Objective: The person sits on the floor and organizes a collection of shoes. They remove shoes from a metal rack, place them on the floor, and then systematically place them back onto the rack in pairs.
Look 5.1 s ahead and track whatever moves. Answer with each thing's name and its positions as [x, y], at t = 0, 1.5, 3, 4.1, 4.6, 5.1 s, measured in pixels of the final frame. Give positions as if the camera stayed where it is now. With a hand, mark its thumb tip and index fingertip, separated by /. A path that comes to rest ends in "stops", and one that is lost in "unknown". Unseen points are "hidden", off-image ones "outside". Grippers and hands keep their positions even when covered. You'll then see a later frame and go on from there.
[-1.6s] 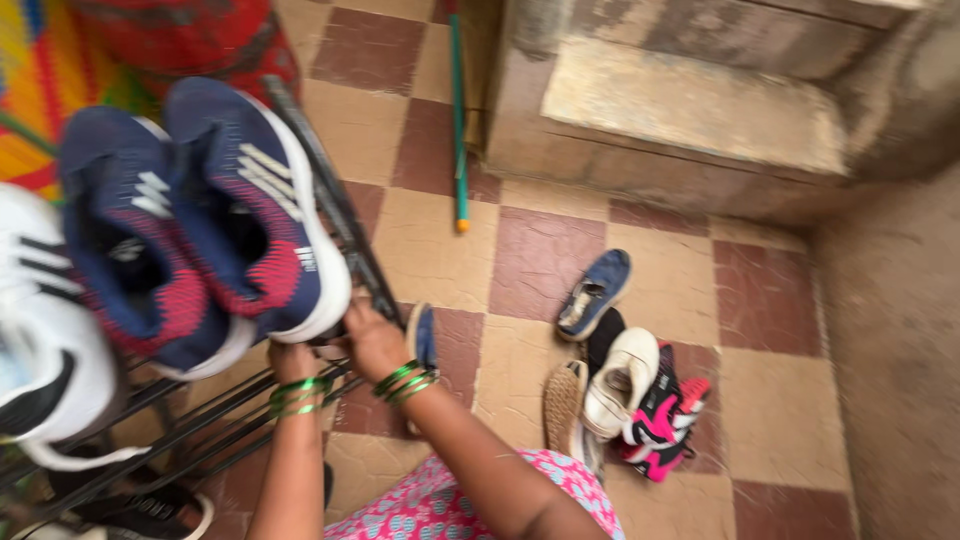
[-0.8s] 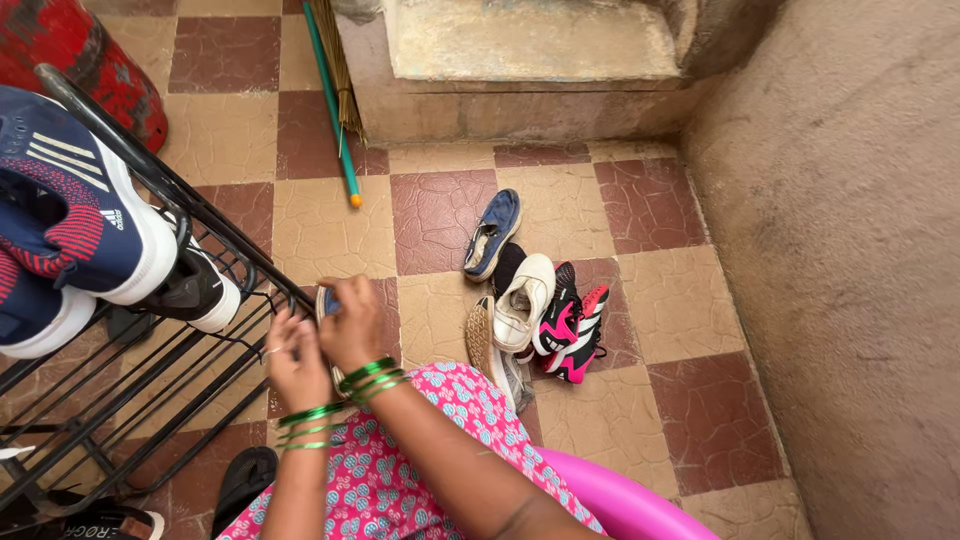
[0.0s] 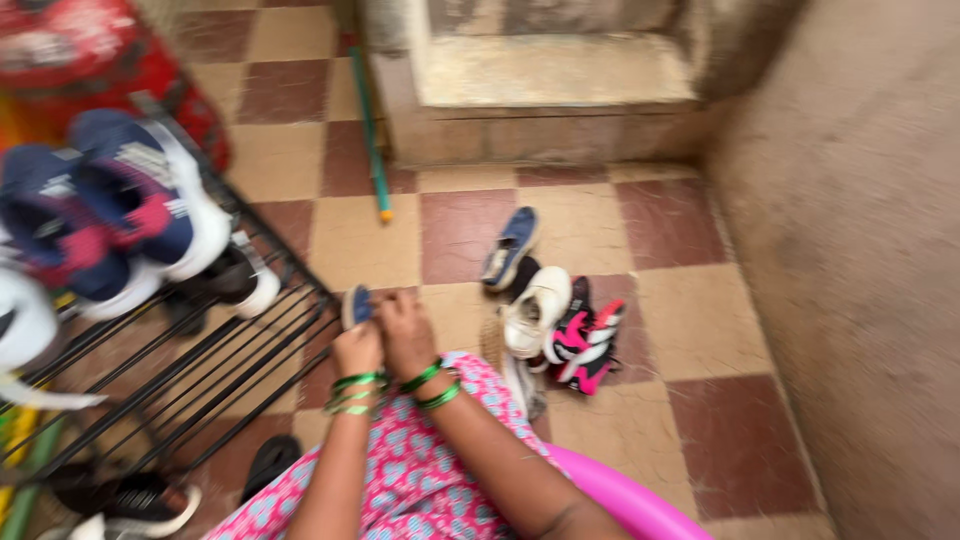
left hand: [369, 320]/[370, 333] [206, 394]/[205, 386] outside [16, 456]/outside outside outside
right hand: [377, 320]/[373, 299] [166, 431]/[152, 431] [175, 519]/[156, 519] [73, 421]/[46, 368] outside/[4, 327] outside

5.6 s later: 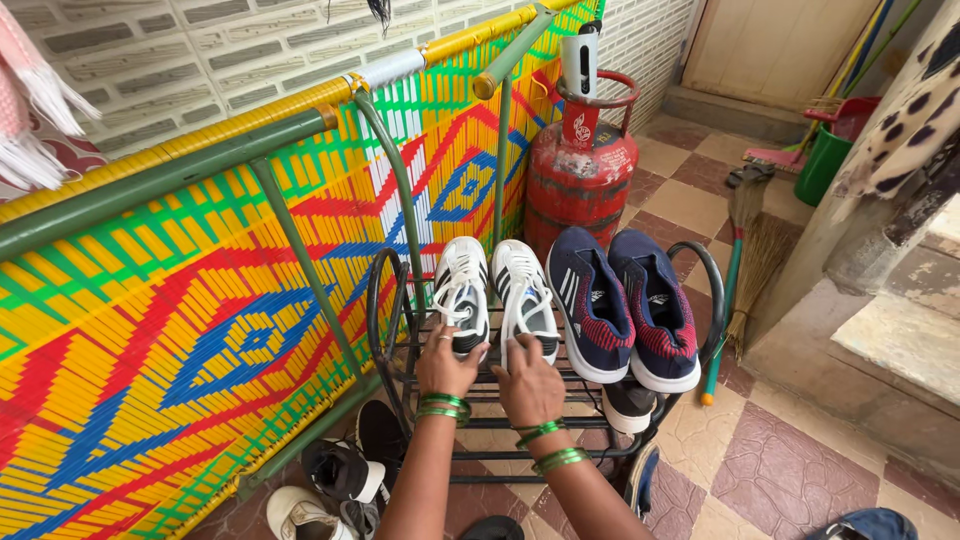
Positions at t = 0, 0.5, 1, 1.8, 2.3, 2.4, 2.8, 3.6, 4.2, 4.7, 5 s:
white sneaker with black stripes: [461, 294] [472, 293] [469, 294] [481, 300] stops
black and pink sports shoe: hidden hidden hidden outside outside outside outside outside outside outside [917, 529]
left hand: [486, 344]/[456, 331] [493, 348]/[467, 335] [494, 354]/[469, 334] [608, 459]/[570, 415] [753, 534]/[733, 476] outside/[784, 491] outside outside outside outside outside
right hand: [494, 371]/[511, 340] [517, 362]/[547, 333] [514, 364]/[542, 337] [614, 477]/[628, 443] [746, 521]/[771, 493] [790, 528]/[823, 502] outside outside outside outside outside

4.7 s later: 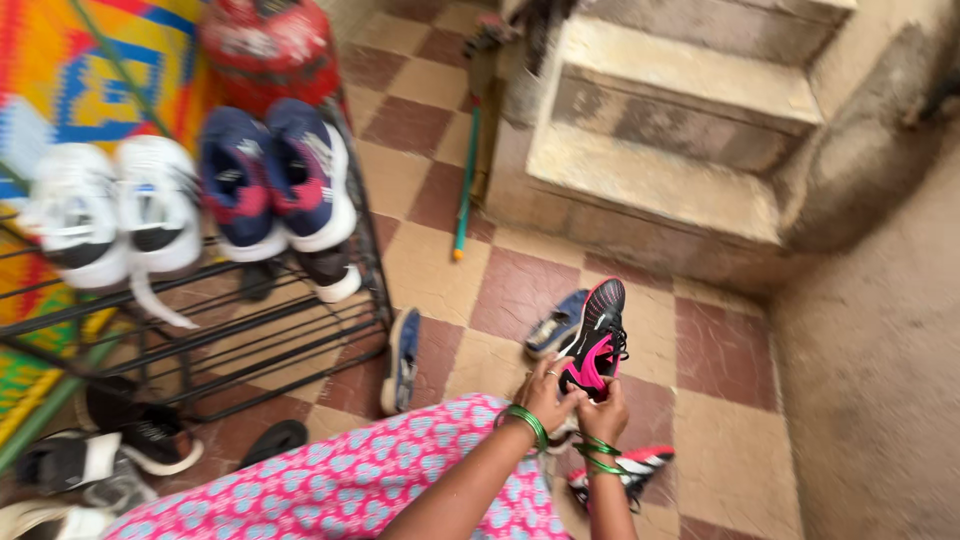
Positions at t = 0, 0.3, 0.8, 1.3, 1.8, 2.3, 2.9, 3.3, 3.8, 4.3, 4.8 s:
black and pink sports shoe: [597, 341] [530, 300] [328, 315] [287, 363] [218, 384] [88, 346] [114, 396] [235, 375] [303, 301] [288, 294] [281, 301]
left hand: [581, 394]/[567, 355] [521, 369]/[497, 330] [329, 375]/[291, 353] [303, 402]/[301, 390] [231, 425]/[249, 415] [104, 407]/[129, 391] [147, 451]/[153, 432] [257, 412]/[268, 404] [296, 296]/[308, 299] [318, 314]/[267, 289] [305, 318]/[268, 306]
right hand: [573, 384]/[595, 382] [524, 361]/[544, 353] [329, 415]/[340, 396] [289, 464]/[300, 439] [233, 494]/[224, 407] [112, 478]/[89, 378] [164, 493]/[143, 432] [269, 446]/[257, 398] [289, 331]/[299, 288] [326, 321]/[328, 287] [350, 313]/[371, 269]

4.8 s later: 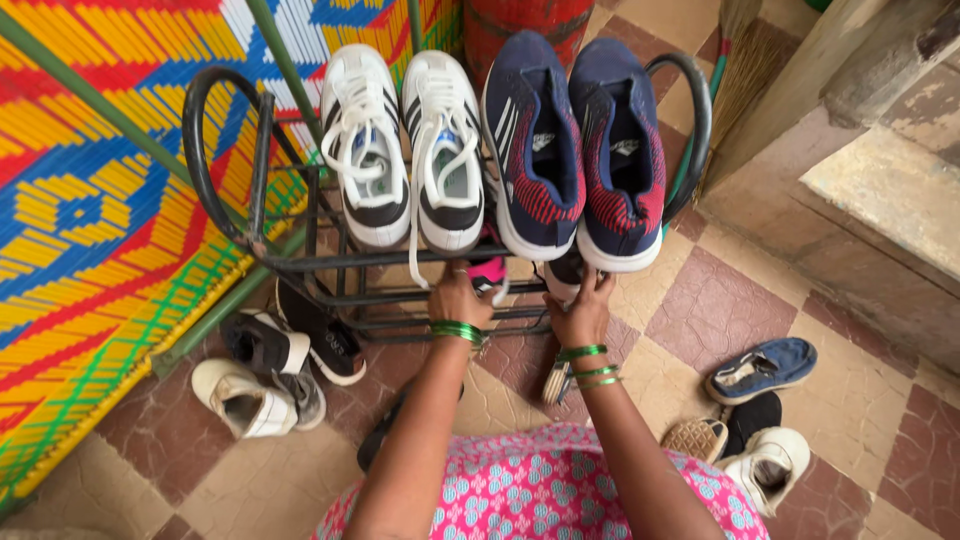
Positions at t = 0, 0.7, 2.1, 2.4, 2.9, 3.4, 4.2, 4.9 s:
black and pink sports shoe: [483, 267] [414, 300] stops
black and pink sports shoe: hidden outside outside outside outside outside outside [890, 449]
left hand: [498, 290]/[464, 264] [476, 338]/[430, 289] outside/[832, 485] outside/[845, 531] [756, 524]/[790, 511] [763, 519]/[801, 500] [801, 520]/[845, 505] outside/[862, 506]
right hand: [548, 300]/[591, 257] [516, 358]/[547, 313] [802, 518]/outside outside outside outside outside [822, 501]/[821, 496]

